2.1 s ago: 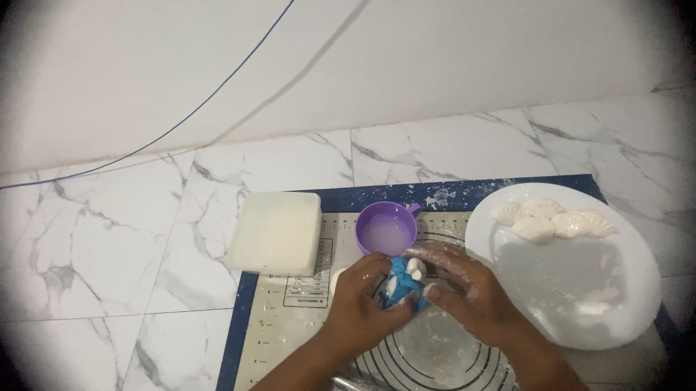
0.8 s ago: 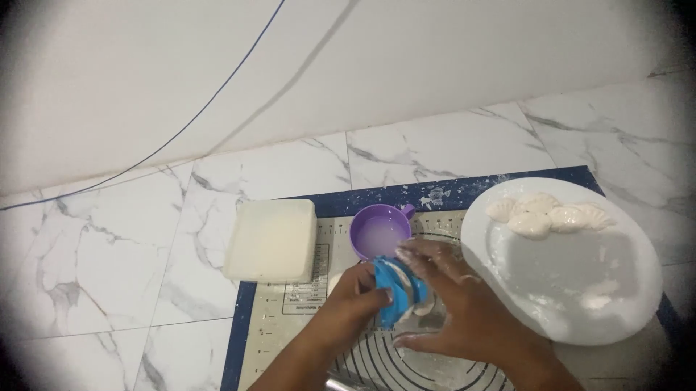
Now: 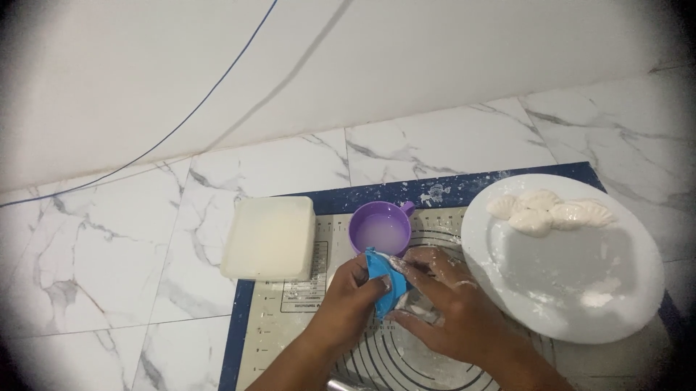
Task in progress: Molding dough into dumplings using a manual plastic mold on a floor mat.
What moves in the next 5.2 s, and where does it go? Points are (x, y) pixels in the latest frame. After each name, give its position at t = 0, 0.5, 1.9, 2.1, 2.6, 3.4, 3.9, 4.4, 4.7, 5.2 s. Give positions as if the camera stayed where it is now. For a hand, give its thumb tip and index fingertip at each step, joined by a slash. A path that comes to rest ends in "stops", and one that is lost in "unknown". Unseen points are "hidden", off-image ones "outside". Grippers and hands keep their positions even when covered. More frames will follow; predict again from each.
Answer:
blue plastic dumpling mold: (385, 282) (378, 273) (355, 252) (355, 253) (358, 252) (360, 253) (325, 238) (325, 239) (329, 238) (328, 244)
white crimped dumpling: (396, 269) (382, 255) (366, 248) (366, 248) (366, 247) (368, 246) (334, 231) stops
small rounded lump of dough: (419, 306) hidden (409, 294) (401, 299) (428, 310) hidden hidden hidden (362, 292) (394, 293)
left hand: (385, 285)/(393, 274) (376, 273)/(385, 258) (351, 248)/(358, 243) (351, 251)/(358, 241) (353, 251)/(362, 237) (356, 254)/(364, 238) (318, 239)/(327, 229) (322, 241)/(326, 228) (326, 241)/(329, 233) (327, 245)/(331, 237)
right hand: (392, 317)/(398, 271) (393, 302)/(402, 282) (421, 306)/(422, 272) (387, 325)/(408, 276) (452, 334)/(418, 305) (415, 309)/(409, 295) (404, 334)/(397, 324) (376, 332)/(375, 321) (372, 331)/(366, 317) (400, 291)/(409, 304)

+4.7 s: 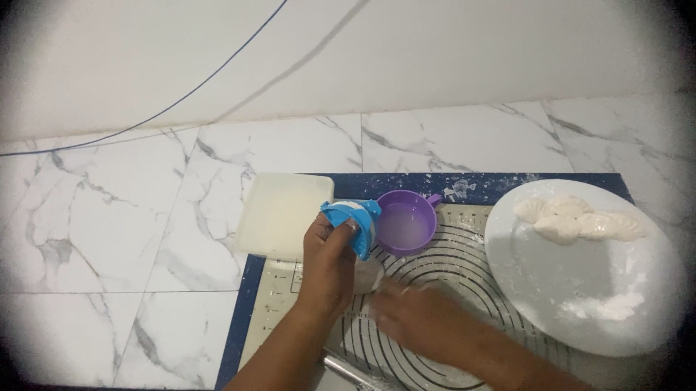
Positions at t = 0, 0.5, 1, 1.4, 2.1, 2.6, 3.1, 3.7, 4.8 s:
blue plastic dumpling mold: (353, 224) (353, 229) (356, 231) (368, 246) (395, 259) (429, 257) (431, 255) (429, 257) (420, 255)
white crimped dumpling: (361, 215) (361, 220) (365, 226) (374, 243) (400, 254) (435, 253) stops
small rounded lump of dough: (377, 282) (411, 286) (449, 290) (464, 283) (421, 285) hidden hidden hidden (443, 285)
left hand: (351, 226)/(353, 219) (351, 231)/(355, 223) (350, 234)/(356, 225) (358, 250)/(365, 233) (389, 271)/(400, 256) (414, 284)/(405, 240) (427, 292)/(415, 280) (422, 294)/(415, 276) (384, 250)/(397, 253)
right hand: (384, 322)/(377, 308) (418, 284)/(425, 298) (442, 253)/(438, 276) (468, 235)/(453, 279) (438, 283)/(421, 271) (443, 279)/(439, 263) (436, 278)/(443, 272) (434, 280)/(439, 271) (462, 259)/(448, 247)

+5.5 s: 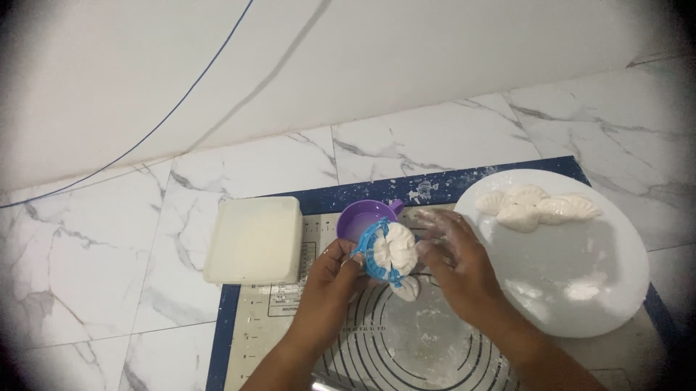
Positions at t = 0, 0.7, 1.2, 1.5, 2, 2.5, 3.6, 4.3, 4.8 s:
blue plastic dumpling mold: (385, 253) (388, 258) (390, 260) (388, 257) (376, 267) (382, 279) (380, 286) stops
white crimped dumpling: (397, 249) (401, 256) (409, 254) (409, 257) (390, 272) (389, 293) (388, 307) (384, 305) (387, 311)
ragged scrap of dough: hidden hidden (406, 290) (411, 302) (422, 325) stops
left hand: (358, 257)/(368, 260) (367, 268)/(377, 262) (369, 272)/(376, 268) (368, 268)/(376, 262) (355, 261)/(361, 262) (369, 269)/(370, 275) stops
right hand: (423, 250)/(420, 218) (383, 291)/(391, 252) (386, 296)/(395, 273) (385, 299)/(400, 278) (388, 298)/(385, 257) (394, 311)/(389, 277) (389, 323)/(389, 291) (385, 315)/(388, 287) (384, 322)/(390, 295)

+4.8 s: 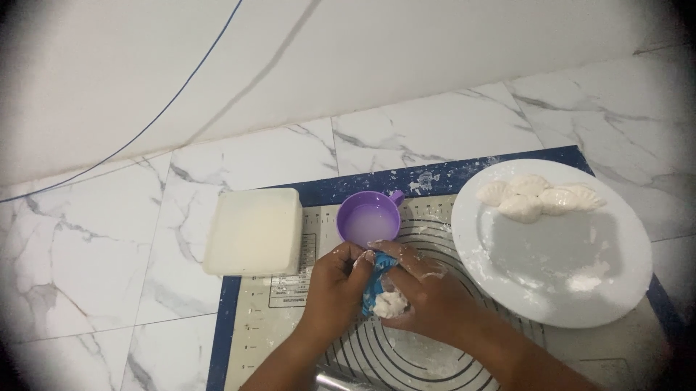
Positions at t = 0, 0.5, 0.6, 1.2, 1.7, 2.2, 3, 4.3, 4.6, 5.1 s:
white crimped dumpling: (389, 304) (397, 308) (397, 306) (460, 232) (472, 223) (597, 200) (561, 204) (565, 212) stops
left hand: (369, 260)/(373, 270) (366, 258)/(372, 268) (363, 256)/(366, 270) (355, 248)/(358, 268) (353, 246)/(361, 267) (350, 247)/(353, 268) (348, 245)/(357, 263) stops
right hand: (386, 316)/(393, 288) (391, 327)/(398, 300) (387, 325)/(400, 299) (428, 249)/(444, 215) (478, 223)/(469, 200) (622, 201)/(619, 184) (567, 210)/(574, 198) (399, 301)/(399, 260) stops

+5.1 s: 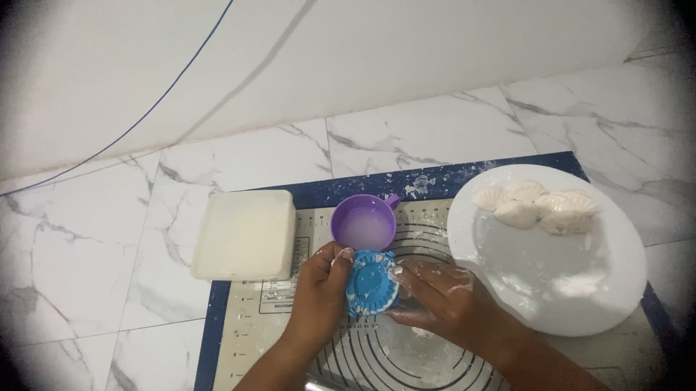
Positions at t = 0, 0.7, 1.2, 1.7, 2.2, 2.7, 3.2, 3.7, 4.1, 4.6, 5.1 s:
blue plastic dumpling mold: (371, 282) (369, 274) (361, 266) (363, 251) (378, 245) (383, 251) (390, 256) stops
small clear plastic scraper: hidden hidden hidden hidden hidden (511, 336) (416, 239) (398, 256) (401, 241) hidden hidden
left hand: (347, 255)/(358, 269) (340, 249)/(351, 267) (330, 244)/(343, 260) (323, 240)/(344, 251) (340, 244)/(363, 235) (346, 246)/(364, 244) (359, 254)/(376, 246) (372, 271)/(373, 254) (362, 259)/(370, 249) (364, 266)/(371, 237) (367, 264)/(375, 237)
right hand: (397, 309)/(401, 274) (405, 304)/(409, 268) (429, 294)/(413, 271) (522, 348)/(517, 337) (521, 351)/(521, 332) (520, 358)/(521, 339) (429, 253)/(433, 238) (418, 276)/(412, 248) (423, 268)/(417, 231) (418, 269)/(413, 235) (420, 277)/(408, 236)

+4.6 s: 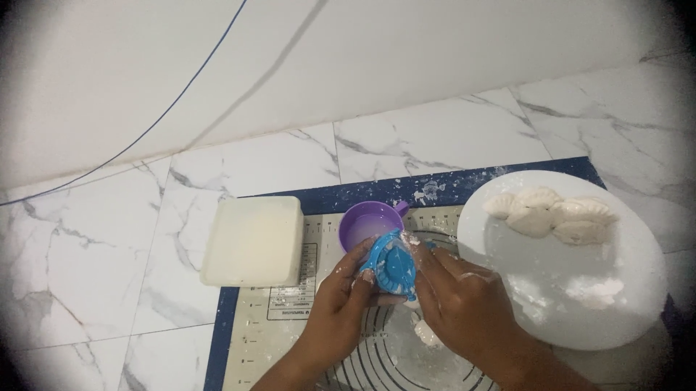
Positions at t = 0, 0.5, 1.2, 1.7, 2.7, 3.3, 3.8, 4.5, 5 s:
right hand: (424, 278)/(419, 243) (427, 287)/(414, 244) (425, 274)/(418, 240) (425, 283)/(410, 254) (417, 291)/(397, 268) (425, 284)/(408, 261) (422, 288)/(407, 269) (421, 291)/(403, 268) (427, 299)/(411, 277)

